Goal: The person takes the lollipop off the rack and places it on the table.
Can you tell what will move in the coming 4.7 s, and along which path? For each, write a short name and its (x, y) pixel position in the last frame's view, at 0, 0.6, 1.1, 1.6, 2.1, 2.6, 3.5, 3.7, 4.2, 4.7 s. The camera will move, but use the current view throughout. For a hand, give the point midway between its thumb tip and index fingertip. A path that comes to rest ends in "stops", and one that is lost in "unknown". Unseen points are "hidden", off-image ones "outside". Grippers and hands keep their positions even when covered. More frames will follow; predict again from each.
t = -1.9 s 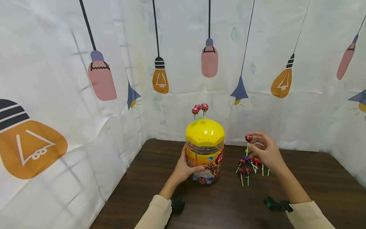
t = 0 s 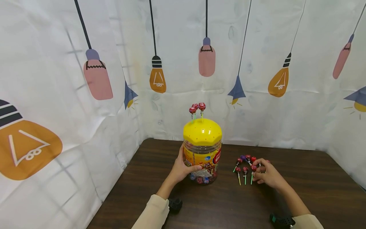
red lollipop with yellow stick: (202, 109) (202, 109) (202, 109) (202, 109) (202, 109) (202, 109) (202, 109) (202, 110) (203, 105) (217, 113)
right hand: (249, 171) (249, 174) (248, 175) (249, 174) (246, 161) (218, 136) (197, 109) (197, 109) (198, 103) (211, 111)

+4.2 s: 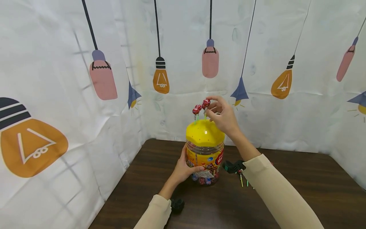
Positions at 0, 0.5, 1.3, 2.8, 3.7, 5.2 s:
red lollipop with yellow stick: (206, 106) (220, 114) (245, 133) (264, 167) (262, 174) (257, 176)
right hand: (201, 104) (214, 112) (240, 133) (259, 167) (257, 175) (255, 177)

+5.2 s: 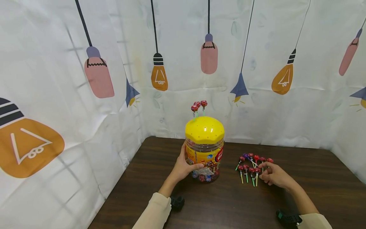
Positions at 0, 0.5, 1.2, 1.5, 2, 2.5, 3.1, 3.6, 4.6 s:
red lollipop with green stick: (194, 111) (194, 111) (194, 111) (194, 111) (194, 111) (195, 107) (207, 111) (218, 118) (248, 140)
right hand: (255, 174) (254, 163) (216, 128) (200, 114) (189, 110) (189, 105) (200, 109) (212, 116) (243, 139)

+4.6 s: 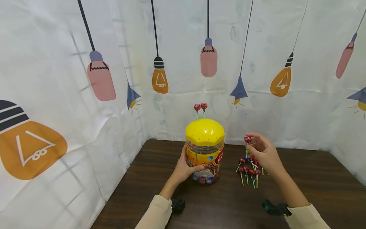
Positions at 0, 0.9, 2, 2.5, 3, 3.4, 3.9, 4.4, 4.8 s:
red lollipop with green stick: (248, 142) (264, 159) (265, 172) (264, 174) stops
right hand: (242, 140) (258, 159) (260, 173) (260, 175) (260, 176) (263, 170) (237, 144) (206, 110) (199, 107)

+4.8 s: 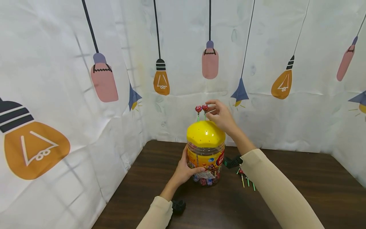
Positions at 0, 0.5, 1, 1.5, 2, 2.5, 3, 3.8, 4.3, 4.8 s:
red lollipop with green stick: (205, 110) (207, 106) (212, 105) (223, 111) (235, 124) (246, 145) (262, 158) (272, 173) (271, 177) (271, 180)
right hand: (201, 108) (201, 104) (206, 103) (216, 110) (229, 123) (241, 145) (257, 158) (268, 174) (266, 178) (267, 181)

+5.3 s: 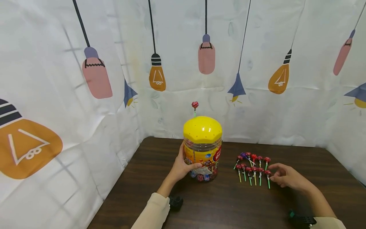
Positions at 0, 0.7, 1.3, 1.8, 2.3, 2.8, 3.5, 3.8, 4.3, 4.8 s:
red lollipop with green stick: (195, 107) (195, 107) (195, 107) (195, 107) (196, 102) (204, 104) (229, 118) (242, 128) (267, 143) (273, 153)
right hand: (266, 174) (229, 140) (196, 107) (189, 106) (188, 100) (195, 102) (222, 116) (235, 126) (261, 141) (267, 151)

